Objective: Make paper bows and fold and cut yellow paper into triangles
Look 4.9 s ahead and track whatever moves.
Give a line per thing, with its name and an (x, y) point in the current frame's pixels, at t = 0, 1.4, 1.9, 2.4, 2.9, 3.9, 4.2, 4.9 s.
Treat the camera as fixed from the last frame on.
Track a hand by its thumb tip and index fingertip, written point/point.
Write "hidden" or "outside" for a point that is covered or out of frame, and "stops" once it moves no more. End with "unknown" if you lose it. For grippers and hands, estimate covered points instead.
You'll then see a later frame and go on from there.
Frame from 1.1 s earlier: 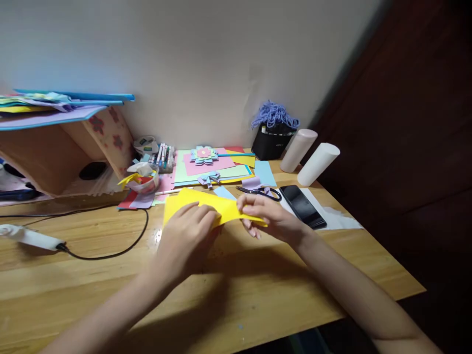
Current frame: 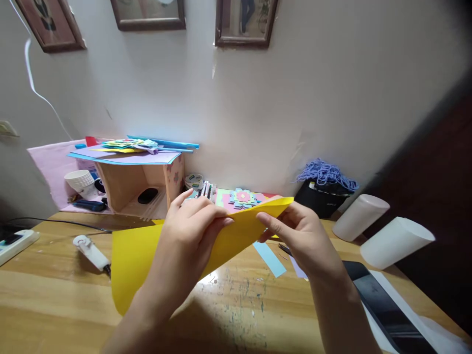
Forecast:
yellow paper sheet: (206, 251) (165, 269) (167, 269) (219, 291) (224, 272) (226, 276) (226, 272) (225, 265)
left hand: (223, 217)/(226, 223) (242, 227)/(239, 236) (244, 227)/(241, 237) (249, 231)/(245, 239) (236, 229)/(223, 235) (223, 207)/(219, 219) (224, 205)/(220, 213) (216, 203)/(205, 216)
right hand: (258, 215)/(252, 206) (260, 223)/(255, 216) (270, 220)/(265, 218) (272, 218)/(271, 225) (302, 195)/(299, 206) (253, 212)/(247, 219) (249, 210)/(242, 213) (247, 220)/(248, 229)

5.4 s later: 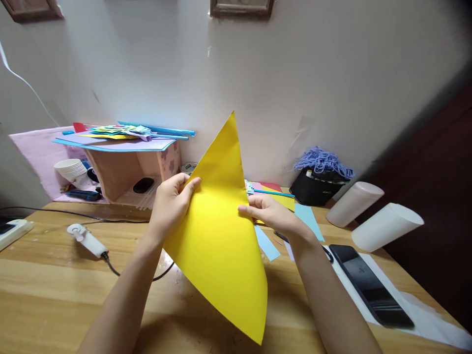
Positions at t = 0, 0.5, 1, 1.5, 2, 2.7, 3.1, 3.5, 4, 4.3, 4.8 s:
yellow paper sheet: (219, 234) (215, 222) (210, 214) (209, 216) (211, 250) (242, 147) (213, 161) (217, 161) (207, 159) (206, 157) (215, 155)
left hand: (200, 182)/(193, 194) (193, 177)/(189, 188) (186, 175)/(184, 184) (187, 175)/(186, 184) (207, 190)/(200, 200) (248, 212)/(246, 206) (230, 193)/(232, 213) (229, 192)/(231, 214) (222, 190)/(225, 213) (224, 190)/(226, 215) (228, 190)/(224, 214)
right hand: (237, 206)/(239, 217) (240, 222)/(248, 220) (245, 228)/(247, 227) (254, 246)/(247, 230) (236, 225)/(232, 224) (263, 178)/(262, 188) (246, 185)/(246, 199) (290, 166)/(285, 182) (334, 159)/(317, 176) (258, 183)/(252, 194) (246, 191)/(248, 196)

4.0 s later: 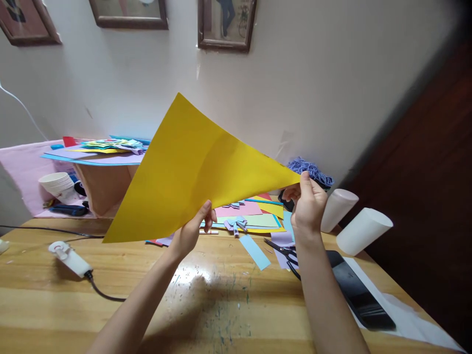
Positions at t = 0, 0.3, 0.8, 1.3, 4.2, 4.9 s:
yellow paper sheet: (195, 172) (194, 170) (202, 169) (186, 168) (209, 334) (240, 323)
left hand: (209, 201)/(212, 224) (211, 202)/(214, 225) (215, 201)/(212, 225) (203, 199)/(199, 223) (190, 293)/(199, 270) (248, 231)/(243, 233)
right hand: (307, 171)/(295, 186) (242, 194)/(238, 204) (233, 202)/(235, 207) (281, 185)/(281, 187) (270, 222)/(267, 215) (241, 248)/(261, 258)

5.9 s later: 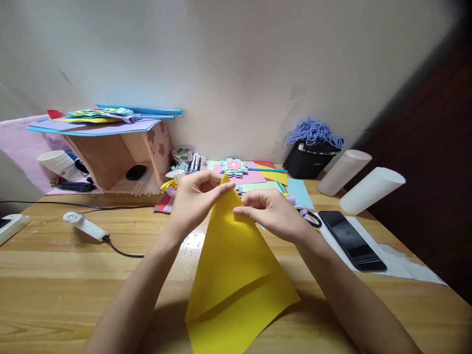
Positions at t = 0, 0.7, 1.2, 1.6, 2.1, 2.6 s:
yellow paper sheet: (235, 275) (234, 282) (231, 251) (233, 251) (235, 252) (239, 253)
left hand: (236, 186)/(228, 190) (225, 179)/(219, 184) (237, 188)/(243, 199) (242, 198)/(244, 213) (248, 203)/(251, 215) (251, 209)/(252, 222)
right hand: (234, 210)/(239, 218) (229, 214)/(235, 222) (245, 194)/(246, 199) (241, 193)/(238, 188) (241, 193)/(241, 192) (268, 169)/(266, 170)

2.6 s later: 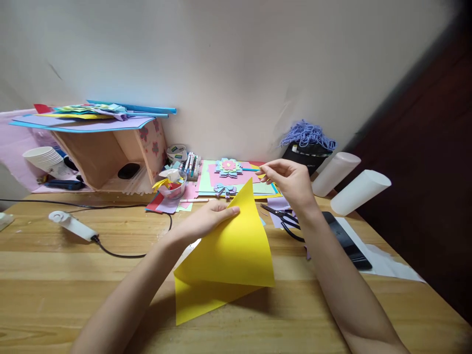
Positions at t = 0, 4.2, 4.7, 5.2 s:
yellow paper sheet: (229, 254) (225, 173) (225, 173) (237, 191)
left hand: (242, 209)/(243, 223) (201, 172)/(202, 183) (203, 171)/(206, 181) (225, 191)/(224, 183)

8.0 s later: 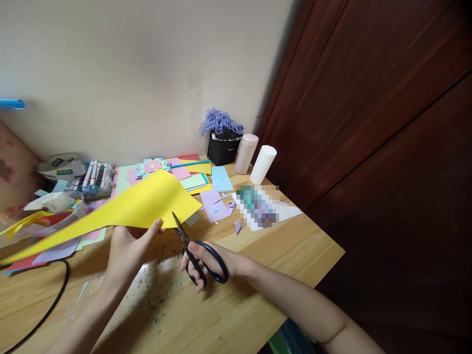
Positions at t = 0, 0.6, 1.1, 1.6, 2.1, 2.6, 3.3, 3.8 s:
yellow paper sheet: (136, 206) (148, 210) (147, 212) (146, 213) (149, 214) stops
black scissors: (195, 252) (196, 253) (195, 257) (193, 258) (192, 259) (192, 258) (185, 264) (183, 266)
left hand: (165, 220)/(158, 220) (176, 224)/(165, 207) (174, 223)/(163, 207) (173, 225)/(168, 216) (174, 227)/(171, 222) (174, 227)/(174, 225) stops

